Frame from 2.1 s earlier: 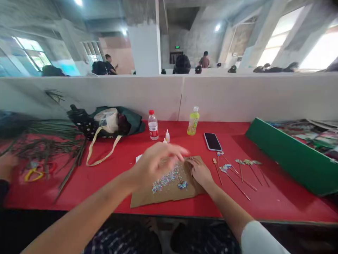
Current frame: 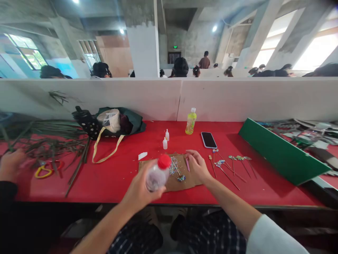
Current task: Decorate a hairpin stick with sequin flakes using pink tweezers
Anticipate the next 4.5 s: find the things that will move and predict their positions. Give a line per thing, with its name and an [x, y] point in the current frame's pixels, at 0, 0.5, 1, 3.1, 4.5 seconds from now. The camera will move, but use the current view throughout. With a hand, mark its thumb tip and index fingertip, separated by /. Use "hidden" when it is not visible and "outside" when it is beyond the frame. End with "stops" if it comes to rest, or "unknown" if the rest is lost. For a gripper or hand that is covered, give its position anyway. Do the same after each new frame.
clear water bottle with red and white label: [156, 176] outside hidden hidden [175, 246]
left hand: [161, 185]/[155, 161] outside/[190, 253] unknown
right hand: [191, 157]/[187, 153] outside [268, 228]/[235, 218] [225, 176]/[217, 178] [186, 227]/[180, 220]

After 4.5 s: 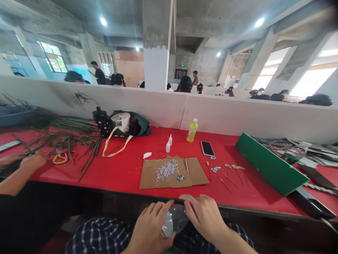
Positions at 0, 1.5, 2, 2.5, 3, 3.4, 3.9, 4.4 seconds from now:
clear water bottle with red and white label: [174, 220] [153, 135] [156, 133] stops
left hand: [168, 235]/[174, 205] [158, 134]/[150, 128] [160, 133]/[152, 127] [157, 138]/[150, 130] [155, 136]/[148, 128] [159, 142]/[154, 131] [178, 165]/[180, 166] [178, 166]/[177, 167]
right hand: [184, 205]/[179, 202] [215, 176]/[212, 176] [214, 176]/[213, 177] [214, 177]/[213, 177] [215, 177]/[213, 178] [214, 178]/[212, 179] [191, 159]/[189, 156] [187, 160]/[183, 156]

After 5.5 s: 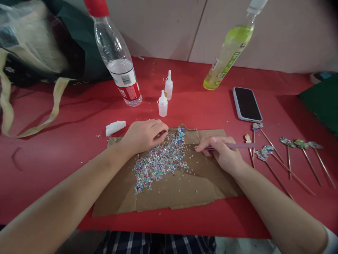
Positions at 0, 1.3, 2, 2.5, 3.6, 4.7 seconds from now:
pink tweezers: [227, 146] [204, 148] [196, 140] [198, 145] [203, 143] [202, 144]
right hand: [208, 138]/[197, 150] [192, 152]/[191, 155] [184, 144]/[186, 148] [184, 150]/[186, 154] stops

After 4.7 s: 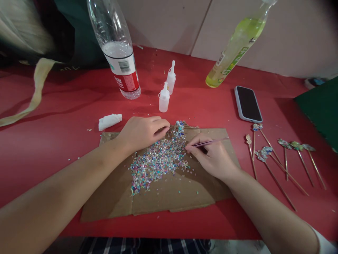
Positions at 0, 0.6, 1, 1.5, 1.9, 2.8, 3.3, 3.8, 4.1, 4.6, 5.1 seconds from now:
pink tweezers: [205, 143] [210, 136] [209, 140] [208, 153] [211, 150] [199, 148] [202, 152] [202, 153] [199, 153] [201, 152] [210, 148]
hairpin stick with blue sequin-covered head: [173, 126] [173, 125] [173, 125] [179, 124] [179, 124] [173, 117] stops
left hand: [166, 128]/[167, 127] [166, 128]/[167, 127] [166, 127]/[167, 127] [174, 127]/[174, 133] [173, 127]/[174, 134] [166, 121]/[169, 124] stops
right hand: [187, 146]/[188, 151] [192, 139]/[195, 146] [191, 143]/[193, 146] [186, 152]/[182, 150] [188, 149]/[184, 145] [182, 150]/[179, 149] [182, 155]/[180, 158] [184, 153]/[184, 157] [183, 153]/[182, 156] [184, 152]/[183, 155] [189, 150]/[189, 156]

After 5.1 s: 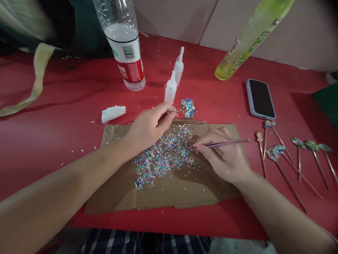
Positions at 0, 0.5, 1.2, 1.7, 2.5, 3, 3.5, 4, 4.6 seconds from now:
pink tweezers: [220, 144] [219, 144] [211, 154] [215, 154] [215, 154] [219, 157] [214, 163] [201, 178] [207, 168]
right hand: [196, 145]/[195, 152] [196, 146]/[194, 151] [189, 154]/[188, 159] [193, 154]/[192, 160] [193, 152]/[192, 158] [195, 157]/[195, 163] [193, 164]/[192, 169] [180, 170]/[175, 169] [184, 167]/[181, 170]

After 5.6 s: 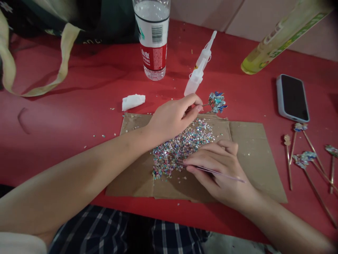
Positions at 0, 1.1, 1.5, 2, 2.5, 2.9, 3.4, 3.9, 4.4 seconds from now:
pink tweezers: [212, 171] [261, 124] [269, 114] [256, 123] [254, 126] [257, 127] [259, 137] [258, 138] [261, 131]
hairpin stick with blue sequin-covered head: [206, 104] [199, 110] [198, 123] [199, 126] [198, 129] stops
left hand: [199, 109]/[199, 112] [190, 108]/[191, 109] [192, 121]/[193, 123] [191, 124]/[194, 127] stops
right hand: [189, 163]/[185, 167] [249, 122]/[240, 129] [251, 112]/[243, 120] [233, 124]/[225, 132] [230, 126]/[223, 133] [233, 126]/[225, 132] [229, 133]/[224, 133] [228, 133]/[223, 133] [234, 128]/[225, 135]

